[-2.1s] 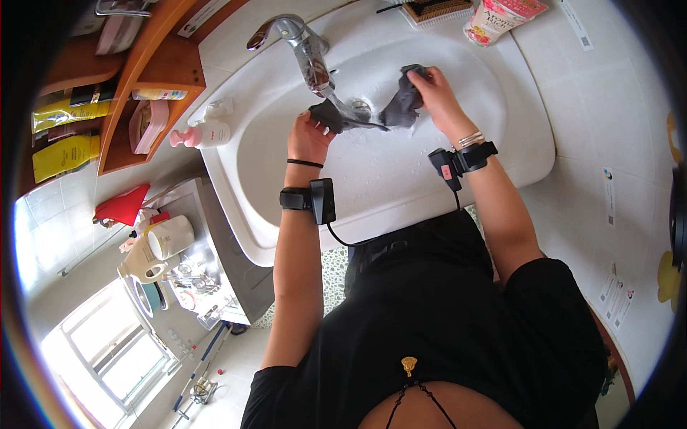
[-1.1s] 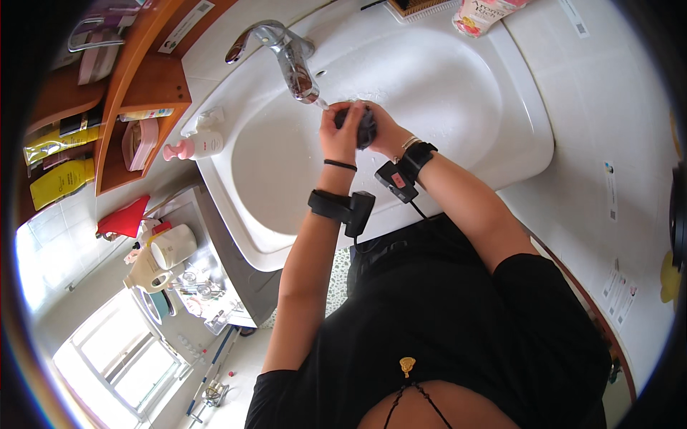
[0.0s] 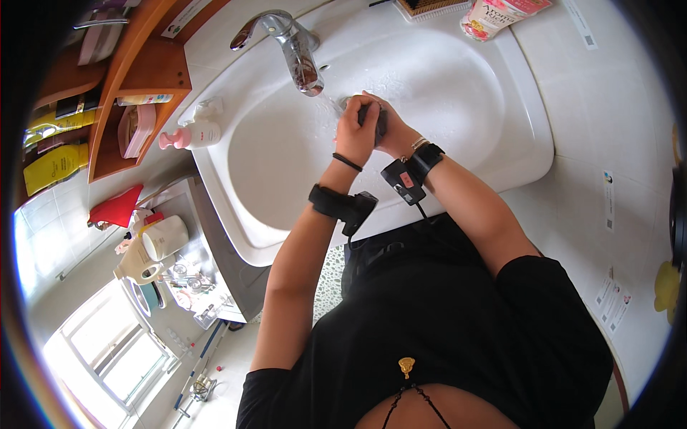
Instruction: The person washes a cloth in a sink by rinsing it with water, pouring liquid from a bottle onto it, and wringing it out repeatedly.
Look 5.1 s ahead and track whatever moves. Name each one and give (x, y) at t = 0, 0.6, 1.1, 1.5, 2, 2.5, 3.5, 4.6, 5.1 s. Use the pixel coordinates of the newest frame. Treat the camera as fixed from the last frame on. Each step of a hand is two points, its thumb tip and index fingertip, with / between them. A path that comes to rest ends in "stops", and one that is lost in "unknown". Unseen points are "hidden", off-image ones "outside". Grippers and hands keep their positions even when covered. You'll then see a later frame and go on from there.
dark gray cloth: (376, 118) (346, 129) (377, 108) (381, 110) (370, 119) (372, 124) (376, 123) (362, 129) (355, 126)
left hand: (377, 106)/(371, 104) (312, 100)/(319, 110) (343, 113)/(339, 101) (352, 106)/(353, 105) (339, 106)/(341, 106) (380, 110)/(370, 116) (376, 103)/(363, 115) (361, 96)/(352, 108) (358, 112)/(345, 100)
right hand: (366, 98)/(353, 107) (363, 107)/(358, 120) (401, 91)/(401, 95) (403, 78)/(401, 88) (390, 94)/(383, 102) (365, 104)/(354, 109) (360, 103)/(343, 110) (357, 105)/(344, 111) (351, 153)/(347, 121)

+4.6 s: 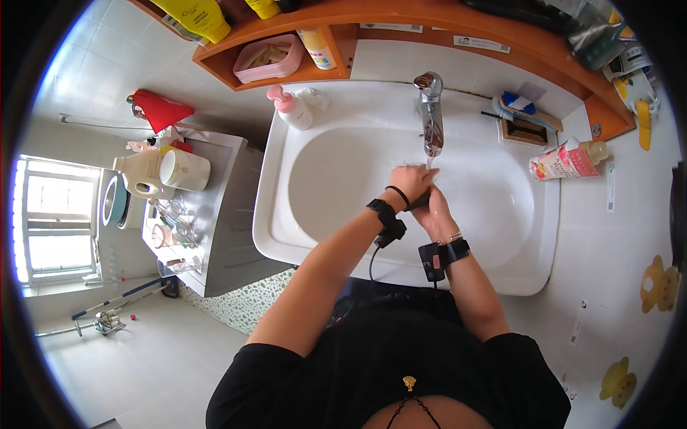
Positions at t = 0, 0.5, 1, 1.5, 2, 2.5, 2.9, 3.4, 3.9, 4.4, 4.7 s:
dark gray cloth: (422, 198) (419, 193) (421, 177) (420, 195) (422, 201) (429, 185) (430, 189) (433, 194) (416, 194) (450, 191) (428, 190)
left hand: (437, 174)/(423, 178) (430, 184)/(425, 170) (430, 201)/(420, 163) (420, 194)/(414, 183) (429, 217)/(423, 207) (433, 181)/(419, 176) (418, 172)/(403, 163) (451, 196)/(436, 194) (405, 163)/(391, 174) (462, 196)/(445, 194) (429, 164)/(420, 170)
right hand: (429, 178)/(417, 177) (405, 212)/(412, 185) (428, 188)/(425, 164) (419, 165)/(417, 171) (416, 175)/(417, 186) (421, 197)/(422, 190) (442, 194)/(436, 189) (429, 186)/(413, 181) (434, 189)/(422, 189) (444, 174)/(431, 171) (430, 181)/(418, 177)

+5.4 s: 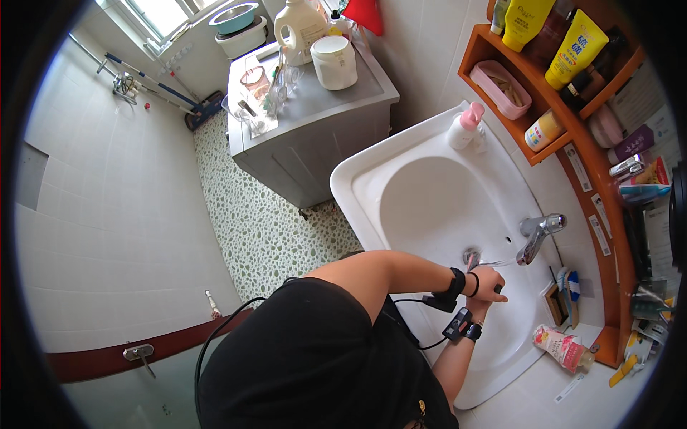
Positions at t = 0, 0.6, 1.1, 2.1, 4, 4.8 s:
dark gray cloth: (497, 289) (471, 275) (483, 278) (479, 281) (496, 286) (482, 269)
left hand: (501, 300)/(493, 291) (484, 253)/(485, 241) (474, 270)/(491, 262) (480, 276)/(484, 271) (502, 290)/(491, 282) (493, 258)/(483, 250)
right hand: (498, 276)/(489, 264) (492, 284)/(478, 277) (493, 281)/(489, 274) (460, 280)/(464, 276) (495, 273)/(485, 266) (490, 278)/(478, 269)

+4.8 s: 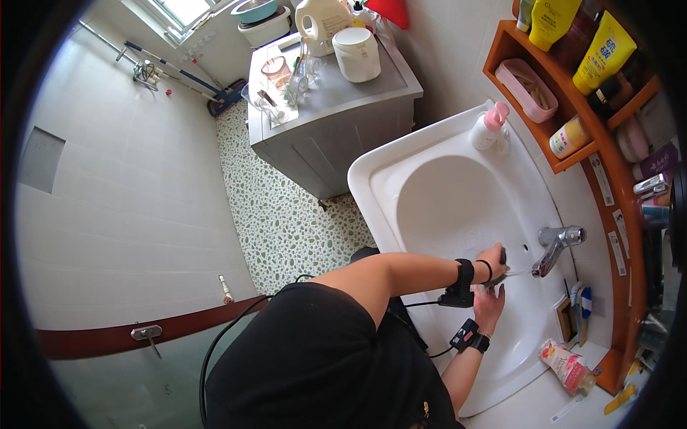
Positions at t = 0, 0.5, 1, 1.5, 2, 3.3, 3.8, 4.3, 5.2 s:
dark gray cloth: (497, 276) (488, 291) (506, 270) (479, 282) (483, 289) (488, 258) (475, 259) (478, 271) (479, 263)
left hand: (509, 265)/(500, 256) (504, 281)/(502, 275) (508, 281)/(506, 264) (493, 274)/(489, 270) (494, 276)/(497, 263) (484, 267)/(487, 256) (467, 274)/(466, 267) (480, 267)/(484, 255) (494, 261)/(494, 245)
right hand: (504, 285)/(493, 276) (505, 278)/(497, 267) (506, 287)/(497, 276) (494, 276)/(488, 267) (465, 286)/(488, 279) (499, 262)/(501, 259) (502, 258)/(492, 258) (468, 271)/(485, 272) (496, 280)/(489, 265)

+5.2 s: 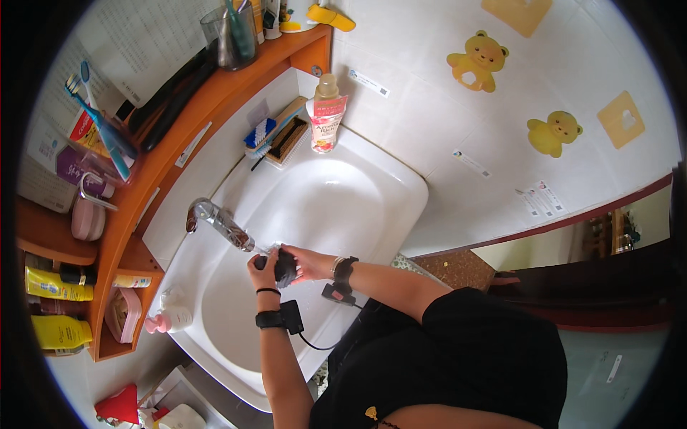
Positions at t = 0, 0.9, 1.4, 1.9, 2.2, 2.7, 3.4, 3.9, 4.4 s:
dark gray cloth: (281, 267) (287, 265) (289, 263) (301, 260) (284, 269) (260, 272) (297, 232) (298, 237) (294, 213)
left hand: (273, 252)/(260, 254) (283, 253)/(283, 261) (272, 255)/(273, 263) (289, 242)/(286, 252) (244, 263)/(255, 273) (248, 265)/(250, 272) (298, 230)/(289, 235) (277, 232)/(284, 241) (293, 226)/(289, 226)
right hand: (285, 248)/(278, 259) (279, 259)/(275, 263) (286, 243)/(281, 250) (282, 248)/(275, 255) (293, 241)/(293, 254) (304, 222)/(311, 224) (295, 235)/(291, 241) (284, 231)/(280, 242) (289, 216)/(290, 223)

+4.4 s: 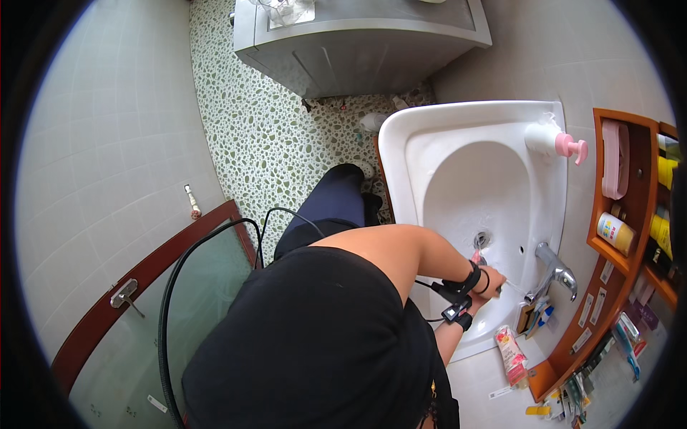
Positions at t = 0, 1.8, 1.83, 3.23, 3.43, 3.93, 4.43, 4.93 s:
dark gray cloth: (496, 291) (474, 267) (470, 266) (478, 260) (472, 257) (478, 264) (480, 268) (477, 280)
left hand: (494, 292)/(495, 283) (500, 256)/(489, 247) (500, 255)/(489, 245) (472, 256)/(476, 247) (461, 264)/(462, 256) (472, 265)/(476, 257) (490, 257)/(489, 248) (484, 256)/(488, 249)
right hand: (495, 277)/(488, 267) (482, 273)/(477, 264) (481, 274)/(475, 265) (494, 257)/(487, 258) (495, 256)/(487, 257) (482, 279)/(492, 274) (484, 284)/(488, 272) (487, 294)/(485, 280)

